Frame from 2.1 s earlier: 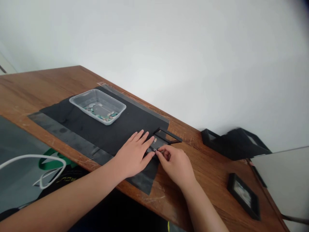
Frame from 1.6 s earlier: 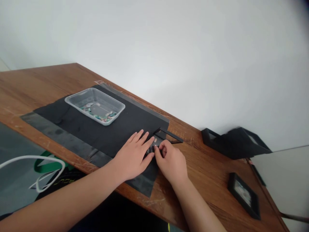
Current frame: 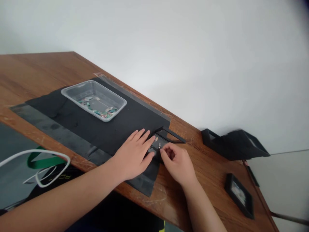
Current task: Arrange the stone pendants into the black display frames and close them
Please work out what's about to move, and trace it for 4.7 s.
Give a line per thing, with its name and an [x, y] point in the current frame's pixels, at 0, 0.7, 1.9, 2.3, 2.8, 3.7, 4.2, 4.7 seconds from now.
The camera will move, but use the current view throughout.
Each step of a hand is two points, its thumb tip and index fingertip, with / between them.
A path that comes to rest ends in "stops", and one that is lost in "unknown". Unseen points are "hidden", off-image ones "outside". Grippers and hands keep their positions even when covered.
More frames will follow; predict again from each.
left hand: [153, 152]/[154, 137] [154, 152]/[155, 137] [151, 153]/[155, 149] [151, 153]/[155, 153] [150, 150]/[153, 150] [154, 149]/[156, 138] [155, 148]/[156, 135] [153, 148]/[157, 135]
right hand: [162, 148]/[162, 155] [160, 146]/[161, 145] [160, 147]/[157, 145] [158, 152]/[156, 144] [156, 148]/[156, 145] [157, 148]/[156, 144] [160, 145]/[161, 143] [160, 145]/[160, 143]

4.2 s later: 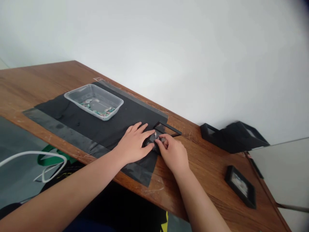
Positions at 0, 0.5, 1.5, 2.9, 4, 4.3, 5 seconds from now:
left hand: [152, 143]/[154, 131] [151, 143]/[155, 131] [150, 143]/[154, 137] [147, 144]/[153, 134] [152, 145]/[155, 134] [151, 143]/[156, 134] [151, 144]/[154, 140]

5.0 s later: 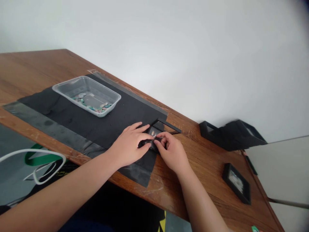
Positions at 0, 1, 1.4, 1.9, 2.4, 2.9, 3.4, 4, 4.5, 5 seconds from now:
right hand: [157, 141]/[157, 140] [156, 141]/[155, 138] [154, 139]/[157, 136] [155, 136]/[156, 135] [157, 136]/[155, 133] [156, 138]/[154, 133] [155, 138]/[155, 134] [156, 138]/[155, 135] [157, 137]/[157, 141] [157, 136]/[156, 135]

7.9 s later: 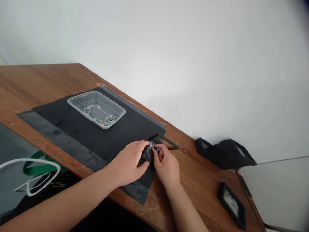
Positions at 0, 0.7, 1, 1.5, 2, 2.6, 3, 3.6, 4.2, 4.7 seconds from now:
left hand: [146, 161]/[150, 144] [144, 162]/[154, 146] [145, 162]/[153, 146] [144, 162]/[152, 146] [145, 153]/[151, 147] [145, 155]/[149, 151] stops

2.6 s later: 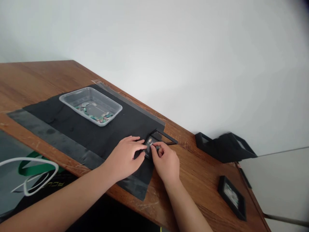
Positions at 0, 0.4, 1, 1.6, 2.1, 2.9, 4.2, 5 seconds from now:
small stone pendant: hidden hidden hidden hidden hidden hidden [111, 112] [151, 139]
left hand: [143, 151]/[147, 147] [143, 152]/[148, 147] [143, 152]/[148, 147] [143, 151]/[147, 147] [142, 152]/[147, 147] [100, 106]/[96, 102] [111, 114]/[111, 110] [155, 138]/[152, 119]
right hand: [153, 146]/[153, 148] [152, 145]/[154, 146] [156, 144]/[154, 143] [153, 144]/[150, 144] [150, 147]/[151, 144] [155, 147]/[153, 148] [153, 148]/[151, 151] [150, 152]/[150, 146]

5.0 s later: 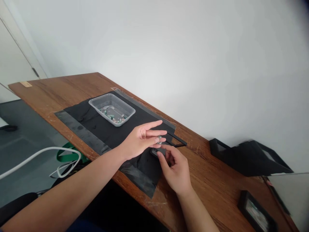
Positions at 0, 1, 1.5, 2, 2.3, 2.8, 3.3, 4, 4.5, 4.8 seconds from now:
small stone pendant: [160, 140] [161, 143] [161, 144] [162, 146] [161, 144] [161, 144] [160, 144] [160, 144] [160, 144] hidden
small stone pendant: hidden hidden hidden hidden hidden hidden hidden hidden [140, 115] [173, 163]
left hand: [164, 138]/[161, 121] [161, 147]/[160, 124] [160, 147]/[157, 122] [152, 139]/[154, 135] [151, 144]/[152, 139] [155, 147]/[154, 141] [125, 109]/[121, 104] [123, 122]/[123, 121] [139, 116]/[137, 118] [173, 161]/[171, 162]
right hand: [159, 153]/[159, 147] [162, 151]/[162, 145] [162, 151]/[160, 145] [164, 147]/[163, 144] [162, 147]/[162, 144] [162, 146]/[162, 142] [164, 147]/[164, 145] [169, 148]/[169, 147] [168, 150]/[167, 153] [181, 158]/[173, 160]

